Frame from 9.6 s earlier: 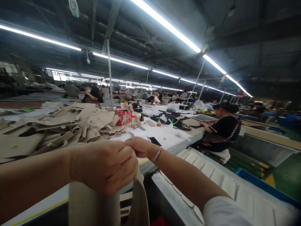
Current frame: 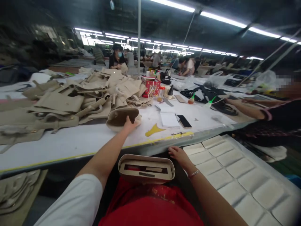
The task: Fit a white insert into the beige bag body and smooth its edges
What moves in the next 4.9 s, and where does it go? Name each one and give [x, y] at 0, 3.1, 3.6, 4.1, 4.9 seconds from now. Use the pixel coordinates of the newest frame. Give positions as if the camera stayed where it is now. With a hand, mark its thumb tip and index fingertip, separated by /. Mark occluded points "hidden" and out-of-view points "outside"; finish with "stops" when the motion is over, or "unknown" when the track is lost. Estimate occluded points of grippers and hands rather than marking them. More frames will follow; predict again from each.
beige bag body: [146, 172] hidden hidden [154, 184] [143, 181]
white insert panel: hidden hidden outside [186, 154] [140, 162]

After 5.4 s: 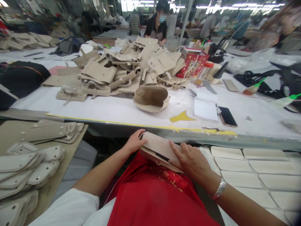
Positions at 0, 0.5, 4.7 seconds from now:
beige bag body: [159, 159] [158, 155] [168, 150]
left hand: [146, 141]/[145, 131] [146, 142]/[148, 131] [144, 140]/[137, 146]
right hand: [173, 159]/[171, 142] [169, 163]/[167, 144] [195, 153]/[192, 163]

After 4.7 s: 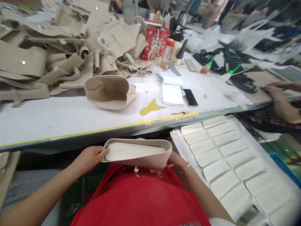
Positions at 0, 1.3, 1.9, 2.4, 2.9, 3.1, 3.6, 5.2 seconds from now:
white insert panel: [134, 151] [139, 154] [141, 155] [140, 153] [140, 155] [140, 155] [141, 154] [143, 154]
left hand: [110, 149]/[104, 158] [109, 146]/[109, 154] [107, 148]/[104, 154] [107, 148]/[106, 154] [107, 147]/[110, 153] [108, 145]/[109, 152] [107, 147]/[106, 151] [107, 147]/[105, 151]

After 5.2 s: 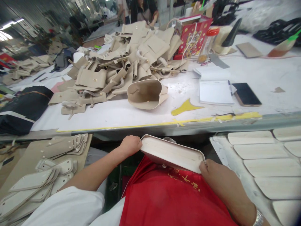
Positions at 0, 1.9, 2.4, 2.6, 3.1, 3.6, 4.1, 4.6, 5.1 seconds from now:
beige bag body: [172, 159] [170, 157] [165, 154] [165, 154] [164, 153] [163, 153] [164, 158] [164, 151] [167, 155]
white insert panel: [172, 154] [170, 151] [165, 152] [164, 152] [164, 151] [163, 151] [164, 153] [164, 150] [167, 154]
left hand: [140, 141]/[138, 145] [148, 142]/[139, 147] [174, 168]/[174, 156] [185, 177]/[191, 165] [184, 180]/[189, 164] [186, 170]/[190, 165] [140, 142]/[135, 143] [145, 142]/[139, 142] [164, 144]/[170, 138]

